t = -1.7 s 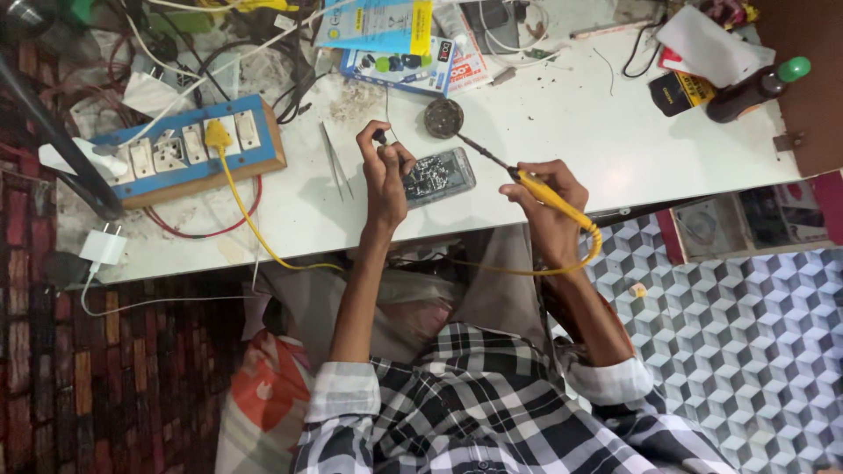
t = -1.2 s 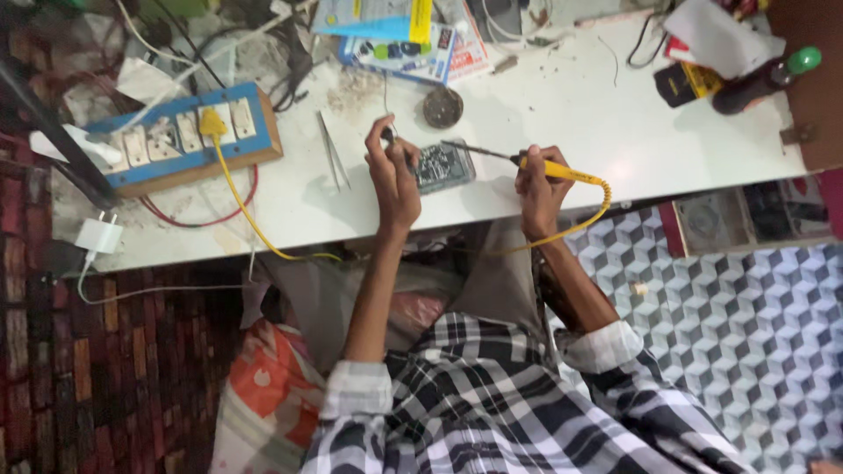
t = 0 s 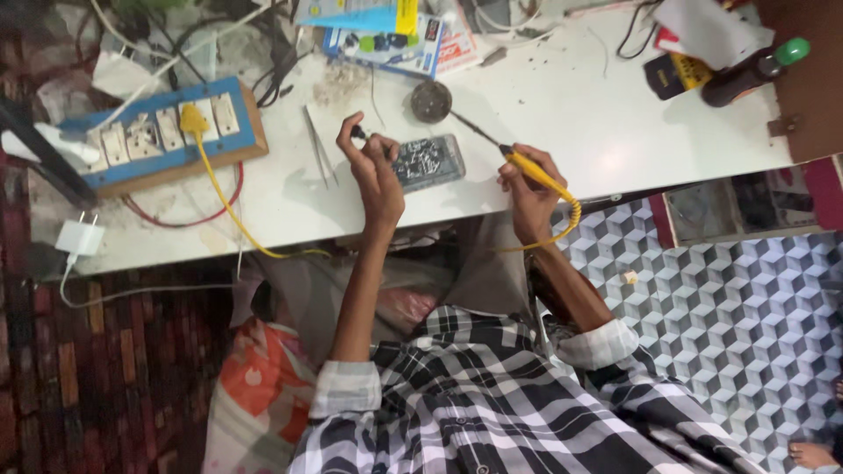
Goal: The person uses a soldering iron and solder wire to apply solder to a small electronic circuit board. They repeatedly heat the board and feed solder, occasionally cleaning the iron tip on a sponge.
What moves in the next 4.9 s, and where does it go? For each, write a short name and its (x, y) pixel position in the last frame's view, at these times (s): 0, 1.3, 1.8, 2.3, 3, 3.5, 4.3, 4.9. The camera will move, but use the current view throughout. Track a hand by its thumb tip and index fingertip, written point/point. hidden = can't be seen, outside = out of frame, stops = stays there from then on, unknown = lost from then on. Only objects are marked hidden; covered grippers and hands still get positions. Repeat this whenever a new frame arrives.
yellow soldering iron: (518, 159) (532, 153) (530, 160) (531, 154) (536, 154) (519, 170) (529, 167) (515, 142)
small black and green screwdriver: (361, 134) (366, 150) (381, 156) (377, 154) (376, 155) (363, 146) (365, 139) (376, 136)
left hand: (374, 137)/(364, 114) (386, 151)/(375, 135) (397, 154)/(379, 133) (398, 156)/(380, 133) (395, 156)/(379, 133) (383, 146)/(370, 126) (383, 148)/(372, 129) (391, 141)/(382, 118)
right hand: (506, 163)/(517, 148) (542, 140)/(533, 155) (526, 144)/(527, 149) (527, 144)/(529, 150) (532, 149)/(534, 147) (514, 163)/(519, 161) (529, 161)/(530, 170) (506, 129)/(511, 136)

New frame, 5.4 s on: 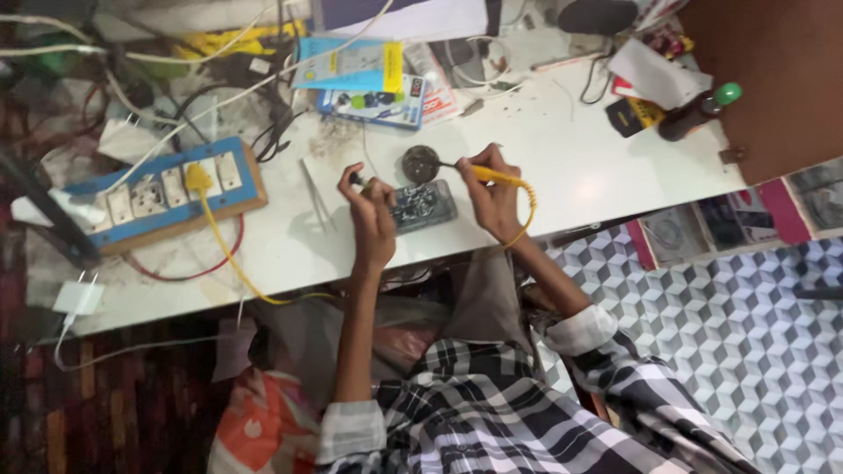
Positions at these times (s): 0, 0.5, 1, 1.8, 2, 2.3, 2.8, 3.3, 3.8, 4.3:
yellow soldering iron: (479, 172) (480, 173) (480, 172) (476, 172) (466, 195) (475, 204) (486, 200) (496, 212) (491, 204) (515, 198)
small round metal tin: (420, 163) (420, 163) (419, 162) (421, 154) (421, 150) (426, 153) (424, 153) (425, 154) (444, 163) (452, 144)
small black and green screwdriver: (358, 182) (358, 154) (390, 156) (400, 144) (399, 141) hidden hidden hidden hidden (434, 135)
left hand: (379, 180)/(366, 163) (375, 155)/(370, 155) (428, 190)/(387, 151) (435, 172)/(398, 142) (435, 166)/(400, 140) (436, 171)/(406, 133) (438, 178)/(402, 138) (442, 181)/(404, 143) (462, 179)/(425, 149) (465, 157)/(423, 131)
right hand: (464, 156)/(476, 167) (469, 158)/(475, 170) (471, 160)/(475, 173) (467, 160)/(473, 168) (454, 190)/(464, 187) (460, 185)/(476, 195) (471, 187)/(473, 186) (479, 191)/(495, 209) (480, 182)/(496, 202) (503, 173)/(515, 183)

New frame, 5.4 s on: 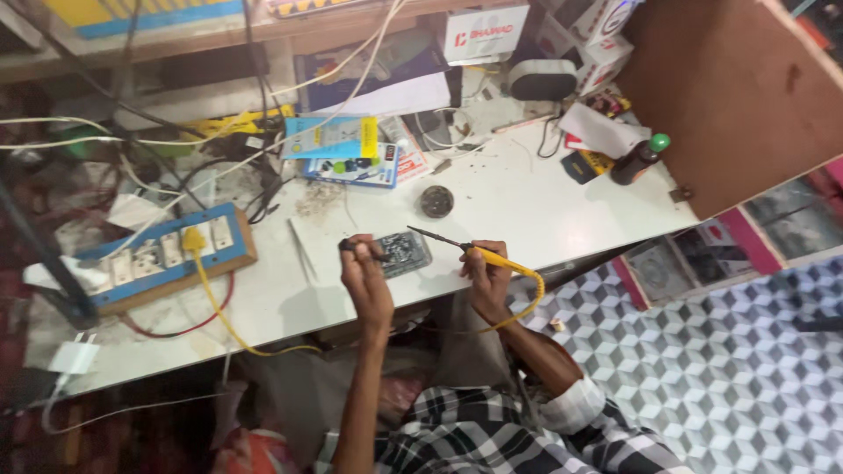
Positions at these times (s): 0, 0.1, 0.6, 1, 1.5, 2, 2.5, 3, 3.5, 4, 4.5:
small black and green screwdriver: (350, 246) (352, 241) (343, 239) (346, 238) (334, 240) (337, 240) (339, 231) (336, 239) stops
right hand: (478, 251)/(478, 245) (489, 245)/(484, 242) (494, 247)/(487, 249) (492, 236)/(485, 239) (492, 238)/(486, 243) (495, 237)/(486, 238) (490, 232)/(485, 238) (480, 242)/(481, 249) stops

